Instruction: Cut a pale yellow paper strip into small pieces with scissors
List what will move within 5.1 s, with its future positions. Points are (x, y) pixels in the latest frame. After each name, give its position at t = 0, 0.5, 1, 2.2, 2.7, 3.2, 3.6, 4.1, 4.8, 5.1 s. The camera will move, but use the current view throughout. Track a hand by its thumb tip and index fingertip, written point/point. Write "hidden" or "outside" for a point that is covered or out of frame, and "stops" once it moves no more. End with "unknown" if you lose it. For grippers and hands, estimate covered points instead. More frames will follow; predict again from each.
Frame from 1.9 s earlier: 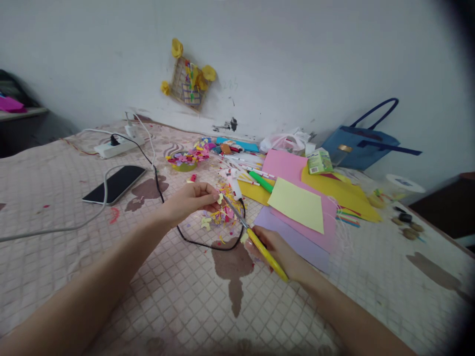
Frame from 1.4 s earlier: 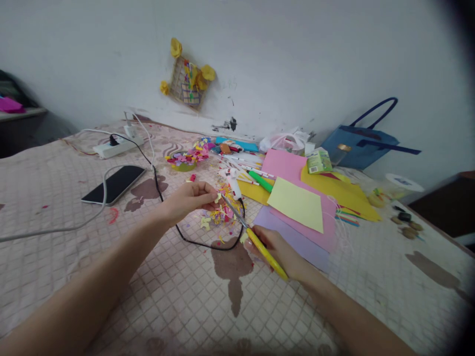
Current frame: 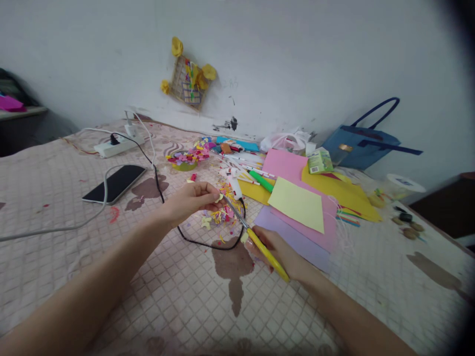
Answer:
yellow-handled scissors: (251, 232) (251, 233) (251, 233) (251, 231) (251, 231) (252, 232) (252, 232) (257, 225) (258, 223) (262, 219)
small pale yellow paper piece: (220, 197) (219, 197) (221, 196) (225, 197) (225, 198) (224, 196) (221, 194) (224, 197) (229, 202) (236, 216)
left hand: (223, 197)/(219, 198) (222, 195)/(218, 198) (222, 194)/(218, 197) (227, 195)/(223, 198) (227, 196)/(222, 198) (225, 195)/(220, 197) (222, 194)/(219, 192) (225, 198)/(225, 196) (230, 206)/(228, 202) (238, 215)/(235, 217)
right hand: (243, 242)/(253, 249) (244, 245)/(253, 249) (244, 241)/(255, 249) (244, 241)/(257, 249) (243, 242)/(254, 247) (245, 238)/(254, 247) (244, 243)/(255, 248) (246, 233)/(256, 241) (249, 228)/(257, 240) (249, 228)/(256, 234)

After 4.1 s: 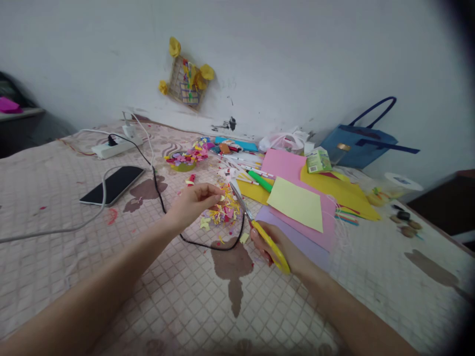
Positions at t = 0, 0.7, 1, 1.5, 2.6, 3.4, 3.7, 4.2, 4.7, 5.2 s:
yellow-handled scissors: (256, 225) (257, 223) (261, 219) (262, 218) (269, 214) (266, 214) (258, 225) (251, 231) stops
small pale yellow paper piece: (223, 198) (228, 203) (235, 216) (244, 227) (246, 228) (244, 231) (233, 207) (226, 196) stops
left hand: (223, 198)/(223, 196) (229, 206)/(227, 203) (237, 215)/(234, 217) (246, 227)/(240, 228) (248, 231)/(240, 234) (247, 229)/(241, 232) (234, 206)/(230, 210) (226, 195)/(222, 199) stops
right hand: (245, 233)/(255, 241) (248, 228)/(256, 241) (248, 228)/(255, 234) (244, 234)/(252, 229) (251, 227)/(256, 226) (250, 226)/(256, 228) (248, 231)/(256, 240) (244, 239)/(254, 246) stops

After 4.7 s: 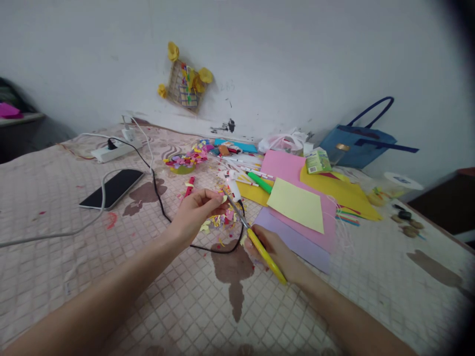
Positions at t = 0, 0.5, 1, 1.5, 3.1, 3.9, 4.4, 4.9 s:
yellow-handled scissors: (252, 234) (250, 233) (250, 234) (252, 234) (262, 220) (251, 234) stops
small pale yellow paper piece: (225, 199) (225, 199) (224, 199) (224, 199) (238, 214) (224, 197) stops
left hand: (225, 198)/(221, 202) (224, 198)/(220, 202) (224, 198)/(220, 202) (225, 198)/(220, 202) (241, 218)/(236, 220) (225, 200)/(221, 202) stops
right hand: (242, 244)/(253, 248) (242, 244)/(253, 247) (241, 246)/(251, 247) (243, 246)/(256, 250) (249, 230)/(254, 234) (243, 244)/(252, 249) (243, 241)/(251, 249) (244, 239)/(249, 247)

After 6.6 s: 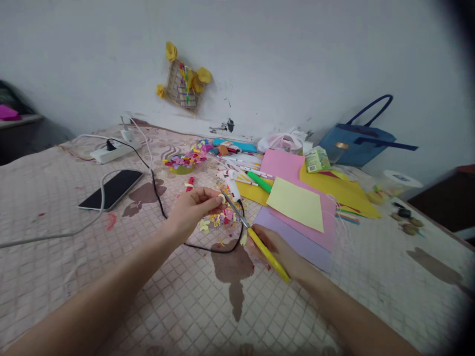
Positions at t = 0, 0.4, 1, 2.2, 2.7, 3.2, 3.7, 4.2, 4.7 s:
yellow-handled scissors: (252, 233) (251, 233) (251, 233) hidden (265, 216) (263, 215) (267, 215) (265, 216) (262, 217)
small pale yellow paper piece: (243, 240) (243, 240) (243, 240) (243, 240) (245, 233) (246, 226) (245, 228) (244, 230) (245, 233)
left hand: (223, 199)/(220, 200) (224, 201)/(219, 201) (224, 201)/(219, 201) (235, 226)/(238, 230) (245, 237)/(247, 238) (249, 226)/(243, 225) (250, 231)/(244, 235) stops

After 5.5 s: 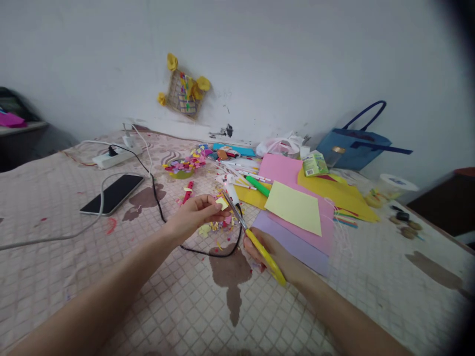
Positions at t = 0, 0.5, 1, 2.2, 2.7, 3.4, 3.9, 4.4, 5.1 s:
yellow-handled scissors: (250, 235) (249, 237) (249, 238) (249, 238) (249, 239) (248, 238) (248, 237) (260, 221) (260, 221)
small pale yellow paper piece: (222, 203) (221, 203) (221, 202) (220, 203) (219, 203) (219, 202) (218, 202) (241, 228) (242, 237)
left hand: (225, 206)/(218, 209) (224, 205)/(216, 208) (223, 205)/(216, 208) (221, 205)/(215, 209) (222, 205)/(215, 208) (221, 204)/(215, 208) (221, 204)/(214, 206) (242, 230)/(237, 234) (244, 236)/(237, 238)

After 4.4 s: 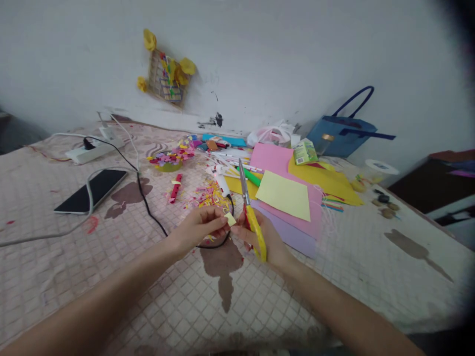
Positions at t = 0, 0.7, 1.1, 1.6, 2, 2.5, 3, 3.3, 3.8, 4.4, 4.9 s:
yellow-handled scissors: (249, 211) (250, 210) (246, 212) (246, 218) (238, 227) (237, 229) stops
small pale yellow paper piece: (230, 219) (231, 228) (232, 231) (221, 209) (211, 196) stops
left hand: (231, 220)/(226, 225) (233, 227)/(227, 229) (234, 231)/(228, 232) (221, 209)/(218, 211) (211, 196)/(208, 201) (209, 195)/(206, 199) (209, 196)/(206, 199) (209, 195)/(206, 199) stops
right hand: (231, 228)/(240, 223) (234, 227)/(241, 224) (230, 232)/(239, 225) (236, 224)/(239, 232) (228, 238)/(239, 244) stops

